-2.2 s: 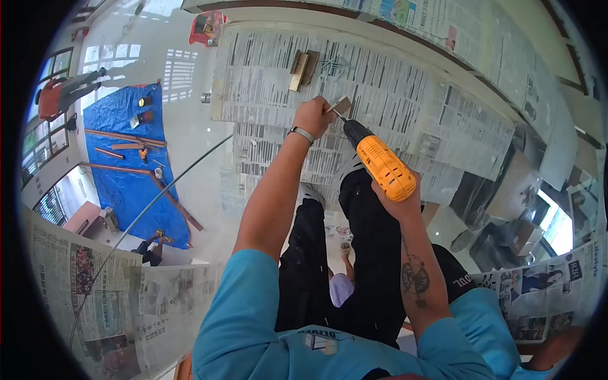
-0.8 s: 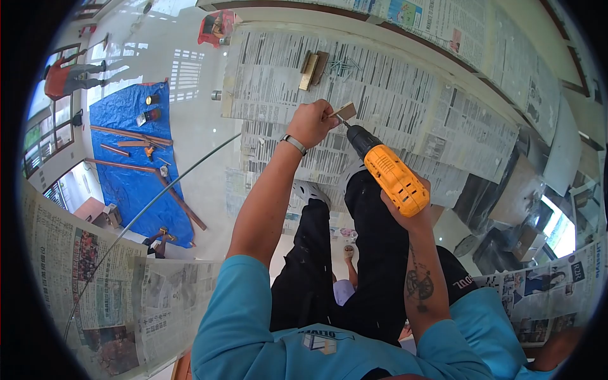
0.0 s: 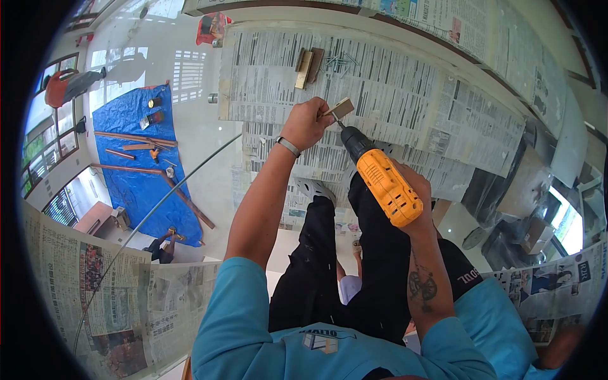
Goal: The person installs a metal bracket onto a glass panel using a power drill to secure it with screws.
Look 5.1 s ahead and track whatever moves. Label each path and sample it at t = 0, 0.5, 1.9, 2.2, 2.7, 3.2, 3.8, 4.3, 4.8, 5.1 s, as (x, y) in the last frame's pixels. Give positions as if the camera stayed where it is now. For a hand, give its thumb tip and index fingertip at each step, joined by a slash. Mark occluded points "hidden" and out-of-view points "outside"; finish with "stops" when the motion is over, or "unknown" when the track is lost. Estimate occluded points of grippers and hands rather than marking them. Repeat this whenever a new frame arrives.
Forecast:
yellow and black cordless drill: (383, 180) (380, 180) (373, 194) (373, 198) (369, 197) (367, 196) (364, 194) (370, 209) outside hidden
brass metal bracket: (341, 109) (339, 112) (332, 127) (333, 130) (331, 132) (330, 130) (328, 130) (325, 116) hidden hidden
left hand: (331, 120)/(324, 113) (330, 122)/(323, 115) (317, 131)/(320, 121) (319, 132)/(323, 122) (317, 132)/(322, 122) (315, 132)/(319, 121) (314, 132)/(318, 122) (307, 127)/(310, 113) unknown
right hand: (374, 189)/(385, 158) (377, 188)/(383, 161) (367, 207)/(377, 174) (372, 204)/(377, 177) (366, 207)/(375, 173) (364, 205)/(373, 171) (362, 201)/(370, 169) (369, 206)/(377, 180) outside unknown

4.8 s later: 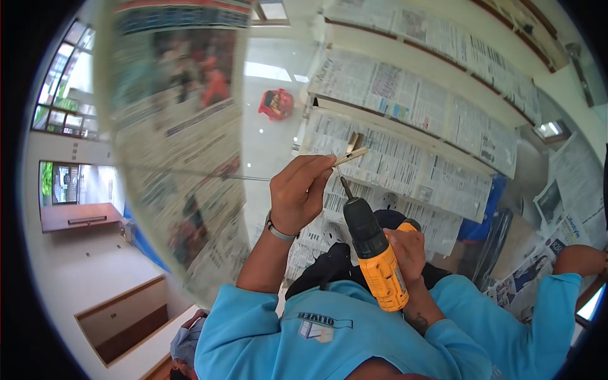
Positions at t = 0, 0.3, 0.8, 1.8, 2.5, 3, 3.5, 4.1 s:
yellow and black cordless drill: (378, 258) (343, 329) (321, 361) (319, 363) (397, 297) (403, 257) stops
brass metal bracket: (350, 157) (271, 235) (213, 302) (213, 303) (336, 174) (348, 197) (338, 208) (331, 213)
left hand: (327, 168)/(331, 157) (251, 251)/(246, 246) (205, 303)/(191, 305) (205, 304)/(191, 307) (319, 175)/(319, 160) (344, 191)/(344, 187) (336, 203)/(335, 200) (329, 209)/(329, 206)
right hand: (377, 250)/(389, 235) (345, 317)/(355, 315) (321, 345)/(322, 352) (317, 349)/(319, 358) (387, 300)/(413, 287) (400, 265)/(414, 252) stops

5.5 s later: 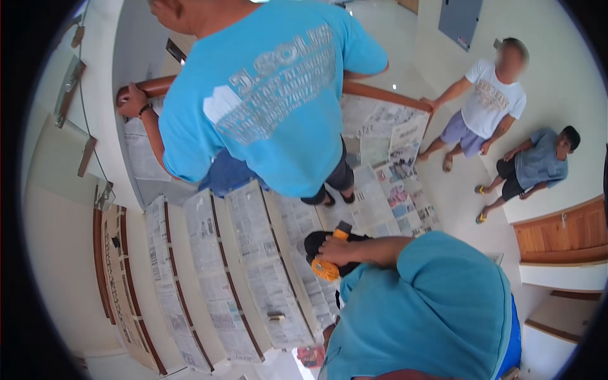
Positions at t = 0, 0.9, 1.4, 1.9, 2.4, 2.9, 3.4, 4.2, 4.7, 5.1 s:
yellow and black cordless drill: (326, 265) (312, 274) (307, 278) (312, 278) (313, 278) (321, 284) (317, 282) (318, 280) (311, 277) (310, 282)
brass metal bracket: hidden hidden (331, 315) (343, 318) stops
left hand: (338, 317)/(337, 315) (348, 320)/(349, 321) (329, 317)/(332, 315) (345, 321)/(346, 322) stops
right hand: (330, 261)/(321, 258) (316, 270)/(300, 267) (313, 275)/(297, 273) (317, 273)/(301, 272) (317, 273)/(301, 272) (327, 280)/(310, 278) (322, 278)/(306, 277) (324, 276)/(308, 275) (318, 273)/(301, 272) (315, 277)/(298, 277)

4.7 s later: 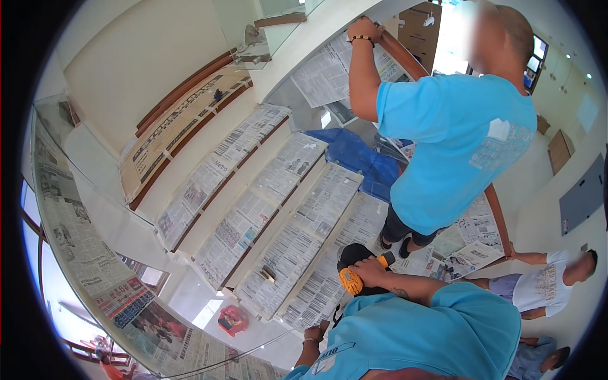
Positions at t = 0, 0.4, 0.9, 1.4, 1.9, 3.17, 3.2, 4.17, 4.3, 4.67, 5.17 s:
yellow and black cordless drill: (352, 278) (348, 281) (339, 275) (329, 304) (312, 288) (316, 304) (316, 305) (314, 298) (313, 296) (311, 300) (307, 302)
brass metal bracket: (323, 325) (323, 328) (310, 310) (315, 277) (302, 262) (268, 292) (267, 294) (212, 370) outside outside (175, 379)
left hand: (323, 328)/(322, 326) (322, 329)/(321, 329) (314, 310)/(317, 305) (333, 224)/(336, 212) (343, 88)/(335, 72) (278, 299)/(285, 292) (278, 301)/(282, 294) (219, 378)/(209, 376) outside outside outside
right hand: (359, 281)/(350, 269) (355, 282)/(344, 269) (344, 279)/(337, 265) (331, 236)/(322, 229) (363, 70)/(372, 63) (317, 313)/(303, 295) (318, 315)/(304, 297) (322, 315)/(316, 308) (321, 313)/(316, 306) (314, 318)/(308, 311) (315, 315)/(309, 307)

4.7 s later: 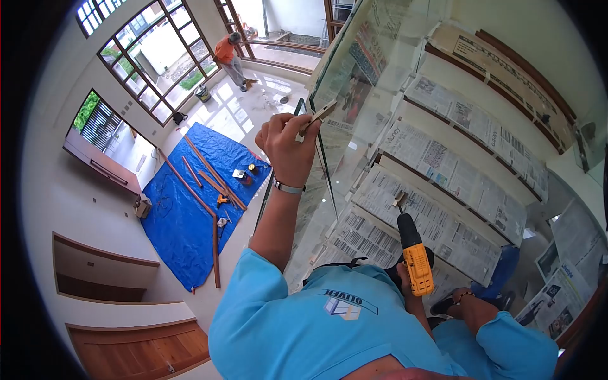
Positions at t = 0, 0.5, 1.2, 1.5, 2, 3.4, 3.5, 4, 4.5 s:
yellow and black cordless drill: (415, 257) (416, 255) (411, 242) (410, 202) (381, 175) (379, 167) (381, 167) (382, 160) (386, 157)
right hand: (395, 260)/(402, 254) (402, 263)/(410, 257) (453, 296)/(454, 298) (396, 217)/(401, 205) (367, 193)/(372, 176) (370, 188)/(374, 171) (371, 188)/(374, 170) (375, 180)/(376, 163) (381, 178)/(382, 161)

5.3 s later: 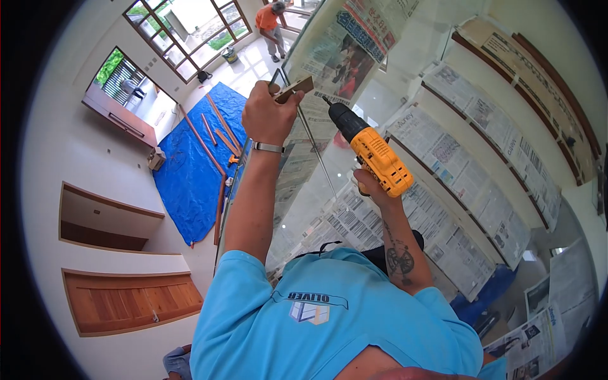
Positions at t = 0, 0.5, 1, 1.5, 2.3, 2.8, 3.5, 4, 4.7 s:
yellow and black cordless drill: (373, 154) (384, 211) (415, 228) (429, 240) (519, 218) (502, 202) (491, 210) (494, 216) (495, 217)
right hand: (354, 174)/(360, 160) (368, 226)/(377, 214) (398, 235)/(404, 234) (411, 248)/(424, 239) (513, 239)/(516, 221) (502, 229)/(501, 210) (492, 235)/(490, 219) (493, 240)/(493, 226) (493, 240)/(493, 226)

